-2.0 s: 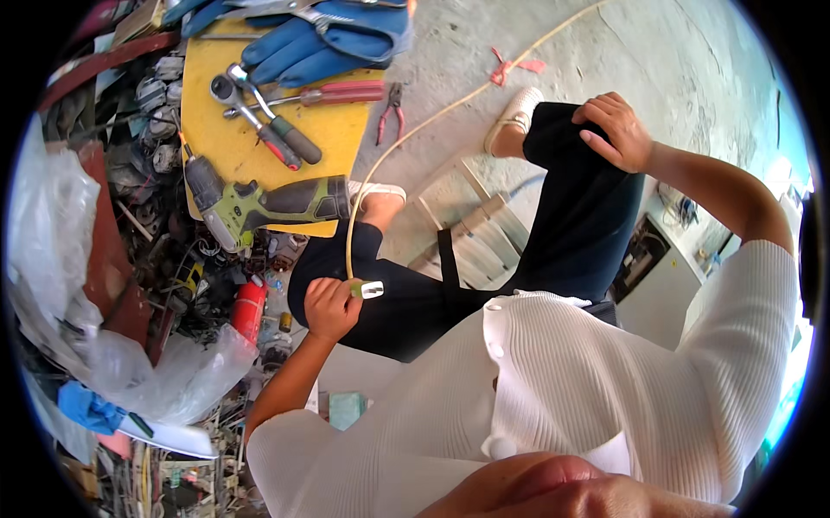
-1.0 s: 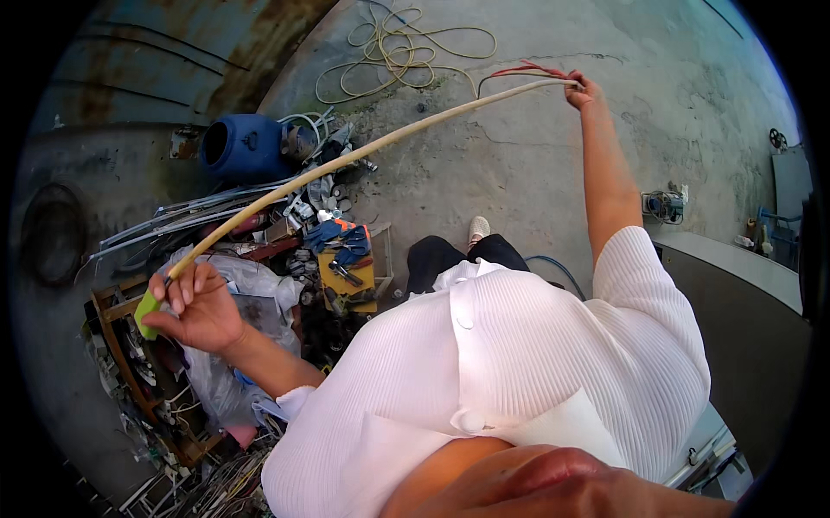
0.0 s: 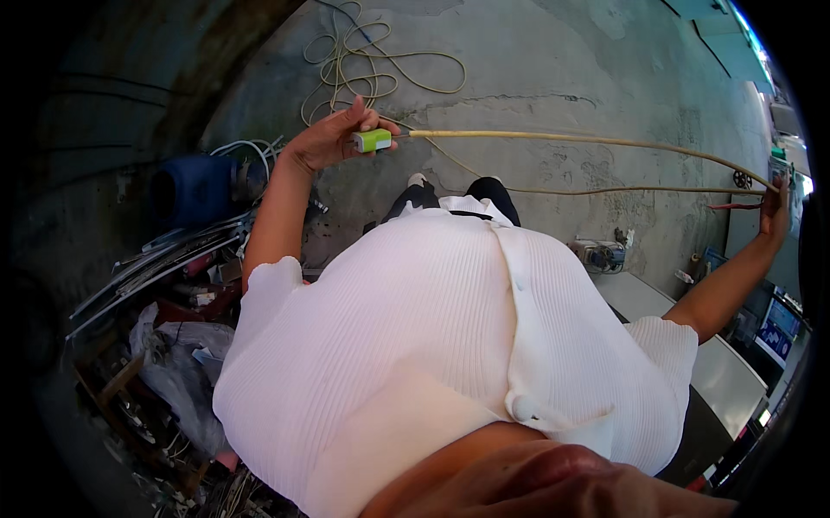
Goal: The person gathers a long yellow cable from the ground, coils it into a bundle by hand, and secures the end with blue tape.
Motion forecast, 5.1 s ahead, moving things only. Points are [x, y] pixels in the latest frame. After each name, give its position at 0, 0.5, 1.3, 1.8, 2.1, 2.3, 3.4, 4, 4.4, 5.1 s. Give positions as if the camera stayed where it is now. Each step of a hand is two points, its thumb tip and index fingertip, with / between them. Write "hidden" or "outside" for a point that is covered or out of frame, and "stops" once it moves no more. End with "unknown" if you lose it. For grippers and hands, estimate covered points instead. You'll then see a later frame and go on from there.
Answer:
long yellow cable with green plug: [545, 136] [451, 19] [467, 101] [495, 164] [370, 212] [452, 247] [431, 93] [405, 316] [562, 240] [529, 192]
left hand: [372, 112]/[378, 125] [412, 170]/[417, 140] [510, 292]/[517, 296] unknown
right hand: [783, 184]/[778, 177] outside [481, 17]/[476, 13] [488, 87]/[480, 81] [473, 82]/[467, 76] [472, 68]/[461, 65] [422, 30]/[412, 40] [442, 105]/[432, 104] [440, 48]/[433, 47] [527, 94]/[502, 103]

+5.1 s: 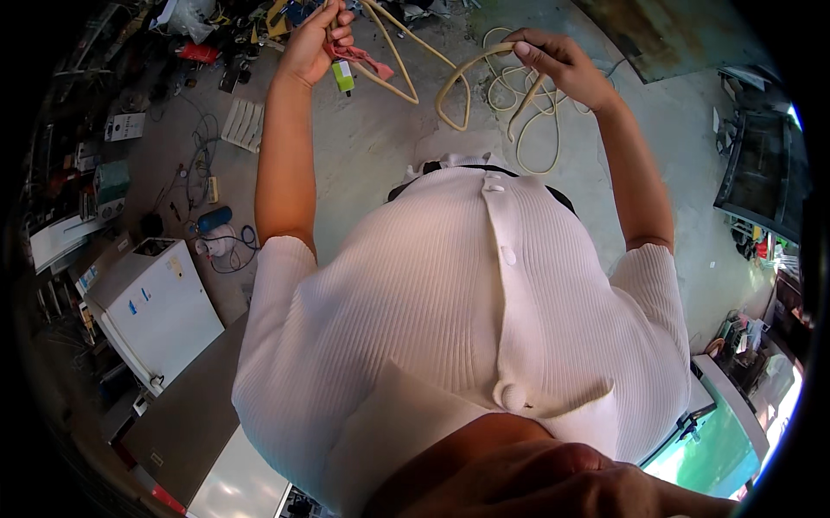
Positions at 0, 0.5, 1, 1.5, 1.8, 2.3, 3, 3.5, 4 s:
long yellow cable with green plug: [415, 84] [473, 67] [414, 87] [461, 67] [426, 18] [263, 57] [215, 199] [249, 132] [440, 74]
left hand: [330, 4]/[342, 10] [479, 46]/[476, 58] [433, 35]/[438, 48] [449, 35]/[430, 33] outside unknown
right hand: [517, 51]/[504, 48] [557, 44]/[540, 44] [507, 31]/[501, 41] [477, 52]/[470, 52] [480, 97]/[481, 92] [522, 102]/[524, 96] [578, 108]/[581, 106] [524, 100]/[515, 92] [462, 18]/[455, 4]

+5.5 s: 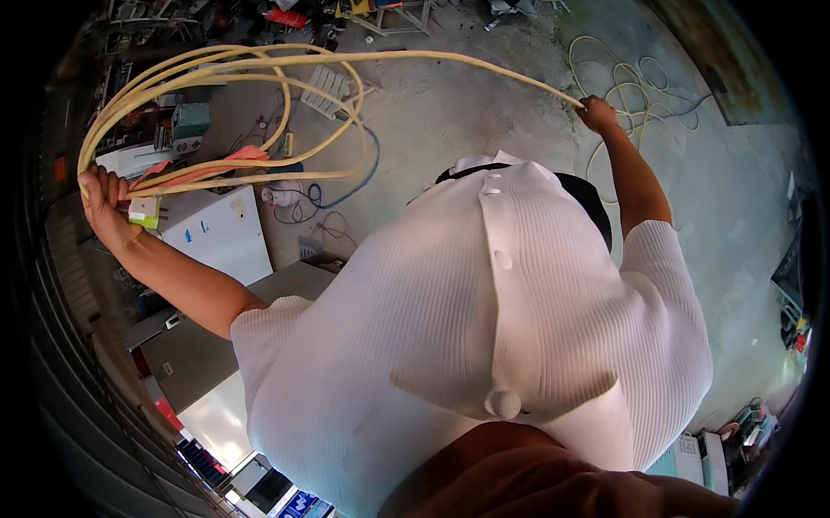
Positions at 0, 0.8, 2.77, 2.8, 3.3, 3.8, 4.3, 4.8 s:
long yellow cable with green plug: [227, 80] [257, 177] [201, 100] [188, 113] [240, 162] [430, 66] [523, 90] [390, 53]
left hand: [86, 170]/[101, 162] [179, 141]/[188, 146] [48, 207]/[58, 205] [49, 214]/[59, 213] [164, 131]/[170, 146] [385, 29]/[404, 32] [520, 62]/[518, 44] [374, 25]/[363, 19]
right hand: [577, 109]/[582, 106] [629, 124]/[632, 117] [614, 147]/[618, 144] [619, 151]/[623, 148] [627, 131]/[631, 129] [521, 120]/[513, 111] [529, 60]/[534, 56] [587, 118]/[589, 114]

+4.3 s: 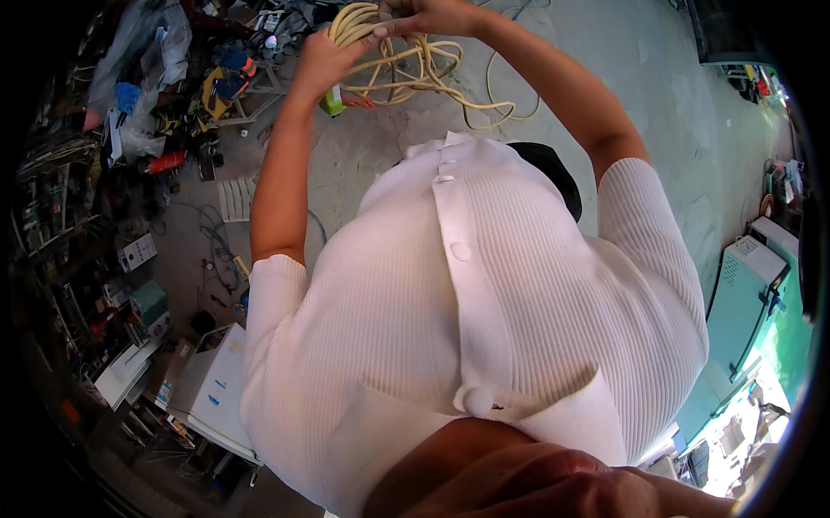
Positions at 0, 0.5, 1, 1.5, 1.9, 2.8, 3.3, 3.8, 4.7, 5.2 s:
long yellow cable with green plug: [396, 62] [266, 117] [204, 212] [216, 250] [199, 298] [302, 113] [383, 80] [319, 88] [186, 266] [236, 186]
left hand: [376, 40]/[363, 30] [235, 95]/[223, 100] [123, 267]/[140, 274] [125, 316]/[140, 323] [136, 332]/[152, 342] [256, 88]/[276, 83] [301, 34]/[340, 49] [223, 98]/[248, 111] [111, 371]/[121, 363] [162, 203]/[177, 203]
right hand: [382, 33]/[384, 29] [462, 53]/[461, 50] [499, 5]/outside outside [582, 23]/[583, 20] [303, 87]/[315, 85] [328, 30]/[327, 28] [422, 60]/[424, 53] [548, 39]/[548, 36] [493, 56]/[483, 51]

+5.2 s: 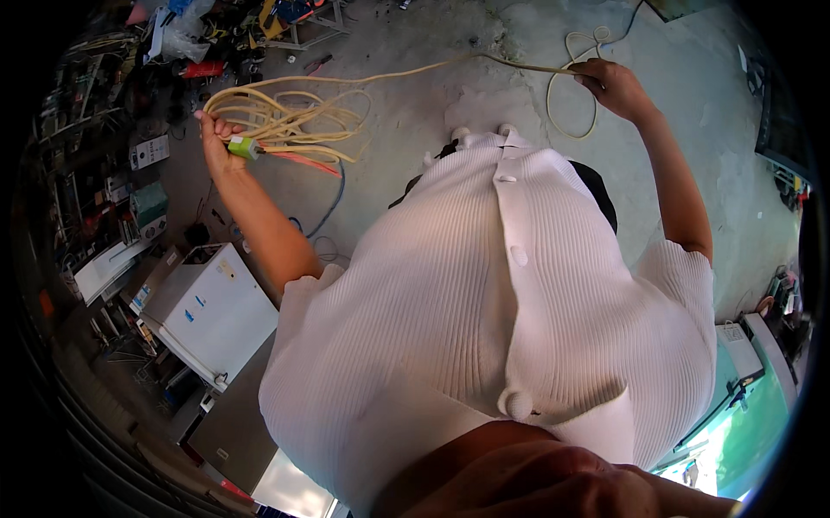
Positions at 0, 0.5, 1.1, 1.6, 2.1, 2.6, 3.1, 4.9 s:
long yellow cable with green plug: [285, 119] [447, 42] [472, 51] [370, 53] [214, 175] [208, 183] [221, 216] [491, 17]
left hand: [196, 115]/[212, 119] outside outside/[456, 11] [246, 61]/[261, 51] [43, 317]/[43, 292] [79, 349]/[80, 346] [121, 255]/[121, 249] outside
right hand: [583, 79]/[575, 70] outside outside [497, 71]/[499, 62] [429, 82]/[412, 48] [532, 84]/[533, 77] [633, 105]/[639, 104] unknown

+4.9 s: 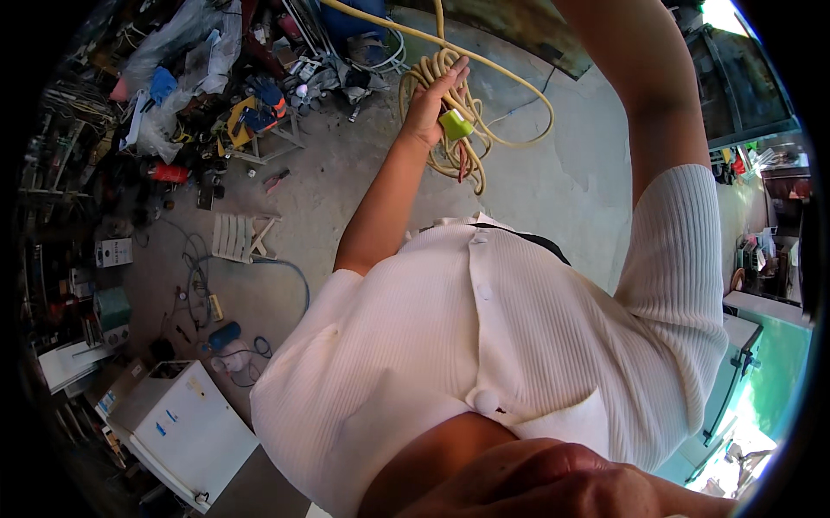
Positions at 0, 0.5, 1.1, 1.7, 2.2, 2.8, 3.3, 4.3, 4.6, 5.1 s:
long yellow cable with green plug: [451, 110] [395, 130] [293, 223] [340, 181] [409, 150] [417, 137] [384, 132] [207, 323] [266, 279] [375, 167]
left hand: [451, 73]/[453, 57] [363, 89]/[367, 93] [209, 177]/[220, 170] [267, 133]/[285, 130] [360, 95]/[376, 108] [393, 100]/[409, 112] [301, 89]/[312, 88] [98, 367]/[99, 364] [178, 281]/[187, 287] [340, 145]/[347, 154]

